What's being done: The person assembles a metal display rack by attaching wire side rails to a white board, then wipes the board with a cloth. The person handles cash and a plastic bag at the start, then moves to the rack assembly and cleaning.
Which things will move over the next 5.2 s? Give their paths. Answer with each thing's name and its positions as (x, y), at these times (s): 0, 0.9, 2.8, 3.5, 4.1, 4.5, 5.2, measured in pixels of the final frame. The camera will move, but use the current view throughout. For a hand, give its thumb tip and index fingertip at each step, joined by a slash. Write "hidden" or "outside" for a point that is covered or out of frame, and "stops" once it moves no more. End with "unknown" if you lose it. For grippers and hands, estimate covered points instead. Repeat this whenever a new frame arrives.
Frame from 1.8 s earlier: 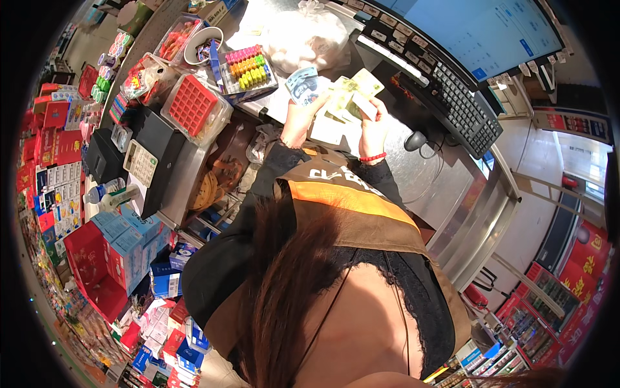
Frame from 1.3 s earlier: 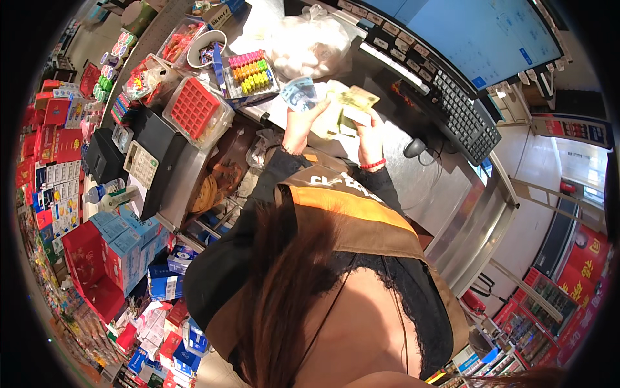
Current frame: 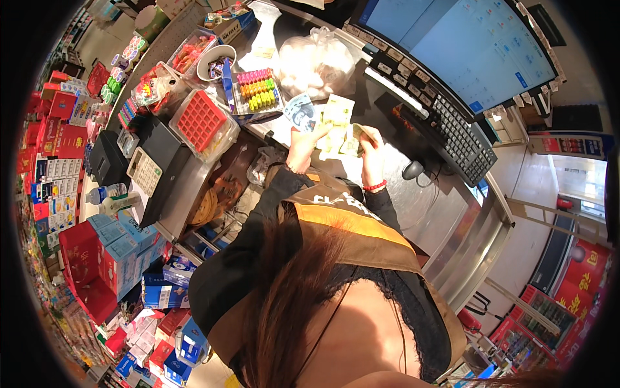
bunch of yellow-green banknotes: (339, 127) (348, 138) (300, 54) stops
blue banknotes: (300, 113) (322, 113) hidden (284, 110) (303, 130) (312, 131) (284, 27)
left hand: (329, 127)/(325, 114) (331, 123)/(334, 118) (295, 61)/(280, 56) (284, 110)/(293, 112) (307, 135)/(304, 139) (312, 138)/(311, 143) (301, 28)/(290, 27)
right hand: (362, 134)/(360, 125) (353, 135)/(356, 126) (381, 159)/(380, 156) (373, 167)/(372, 165) (384, 197)/(392, 201) stops

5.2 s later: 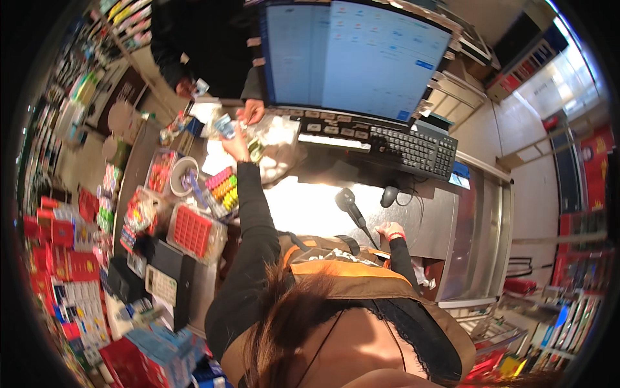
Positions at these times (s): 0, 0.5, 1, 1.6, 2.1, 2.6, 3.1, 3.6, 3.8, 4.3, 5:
blue banknotes: (224, 126) (252, 175) (313, 195) (318, 199) (313, 198) (311, 188) (295, 178) (296, 183) (297, 185) (291, 181) (284, 187)
purple banknote: hidden (278, 169) (332, 199) (342, 202) (341, 192) (334, 201) (312, 198) (299, 198) (300, 202) (297, 199) (289, 202)
left hand: (237, 121)/(229, 123) (273, 173)/(263, 168) (328, 204)/(325, 199) (335, 208)/(331, 201) (329, 207)/(326, 203) (318, 202)/(321, 196) (297, 192)/(311, 186) (300, 190)/(309, 197) (299, 196)/(308, 203) (296, 190)/(305, 197) (291, 193)/(299, 199)
right hand: (377, 228)/(386, 229) (340, 211)/(343, 205) (328, 215)/(328, 196) (351, 191)/(347, 195) (352, 197)/(352, 180) (344, 190)/(340, 190) (331, 216)/(340, 191) (432, 173)/(441, 168) (434, 166)/(443, 165) (427, 174)/(453, 163) (392, 163)/(410, 150)

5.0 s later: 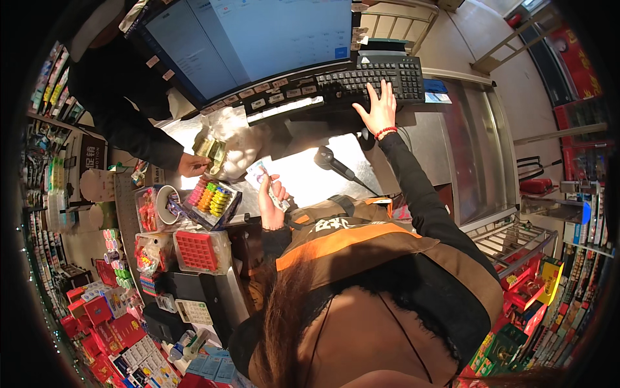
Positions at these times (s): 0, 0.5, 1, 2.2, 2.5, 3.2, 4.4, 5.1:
blue banknotes: (257, 173) (252, 171) (253, 225) (242, 338) (238, 340) (223, 316) (235, 334) (241, 335)
purple banknote: (267, 185) (265, 183) (271, 228) (255, 321) (242, 321) (237, 247) (238, 304) (232, 296)
left hand: (265, 176)/(276, 178) (263, 174)/(273, 176) (269, 222)/(273, 215) (252, 319)/(253, 327) (252, 325)/(247, 326) (227, 316)/(223, 312) (257, 327)/(252, 324) (255, 318)/(256, 325)
right hand: (356, 105)/(371, 84) (375, 93)/(385, 82) (409, 101)/(423, 91) (246, 302)/(244, 300) (236, 302)/(232, 300) (229, 232)/(227, 228) (235, 293)/(236, 290) (228, 288)/(232, 283)

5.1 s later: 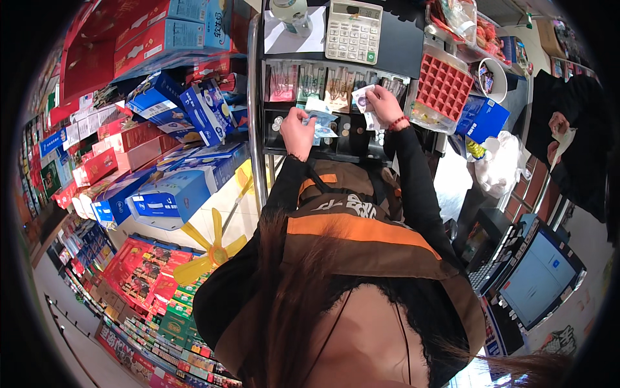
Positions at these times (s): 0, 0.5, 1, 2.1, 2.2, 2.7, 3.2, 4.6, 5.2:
blue banknotes: (319, 118) (368, 93) (363, 87) (377, 82) (377, 82) (377, 82) hidden hidden hidden
purple banknote: (369, 107) (388, 114) (384, 102) (395, 91) (401, 86) (401, 86) hidden hidden hidden
cash drawer: (329, 110) (329, 110) (329, 110) (329, 110) (329, 110) (330, 94) (328, 83) stops
left hand: (316, 117)/(305, 117) (357, 95)/(357, 83) (360, 96)/(360, 86) (381, 108)/(383, 90) (383, 106)/(383, 87) outside outside (335, 171)/(334, 168) (303, 241)/(288, 225)
right hand: (369, 90)/(371, 95) (391, 97)/(393, 102) (377, 87)/(375, 76) (404, 92)/(418, 78) (404, 97)/(412, 83) (401, 120)/(386, 137) (421, 109)/(413, 98) (513, 163)/(518, 169) (415, 187)/(435, 181)

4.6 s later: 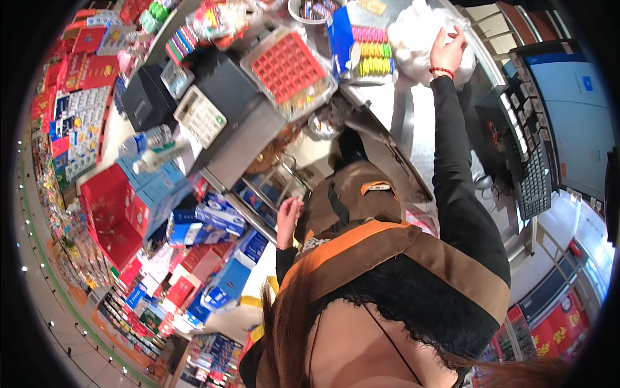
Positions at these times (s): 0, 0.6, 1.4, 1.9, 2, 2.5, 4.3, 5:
left hand: (295, 201)/(298, 198) (330, 265)/(318, 259) (322, 247)/(310, 238) (316, 205)/(318, 191) (330, 195)/(334, 185) (417, 334)/(411, 335) (532, 310)/(528, 306) (576, 250)/(571, 248)
right hand: (439, 30)/(453, 28) (385, 151)/(397, 128) (383, 156)/(397, 132) (362, 247)/(354, 239) (358, 251)/(348, 246) (408, 349)/(420, 340) (531, 294)/(526, 297) (579, 240)/(574, 247)

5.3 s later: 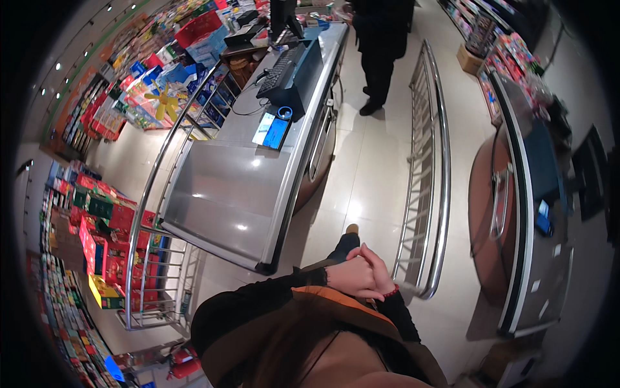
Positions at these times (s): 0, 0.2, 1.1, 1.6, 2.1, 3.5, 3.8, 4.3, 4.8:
clear plastic bag of eggs: (302, 44) (302, 44) (302, 44) (302, 44) (302, 44) (323, 31) (342, 32) (360, 57) (362, 108)
left hand: (380, 300)/(368, 289) (384, 226)/(373, 227) (377, 68)/(375, 69) (330, 54)/(332, 48) (329, 44)/(328, 43) (326, 33)/(325, 33) (330, 29)/(330, 29) (339, 99)/(341, 101) (405, 165)/(401, 165)
right hand: (364, 244)/(350, 259) (358, 187)/(348, 201) (360, 69)/(358, 73) (320, 36)/(320, 33) (304, 41)/(301, 42) (324, 21)/(327, 24) (342, 17)/(346, 22) (356, 36)/(361, 41) (336, 90)/(346, 91)

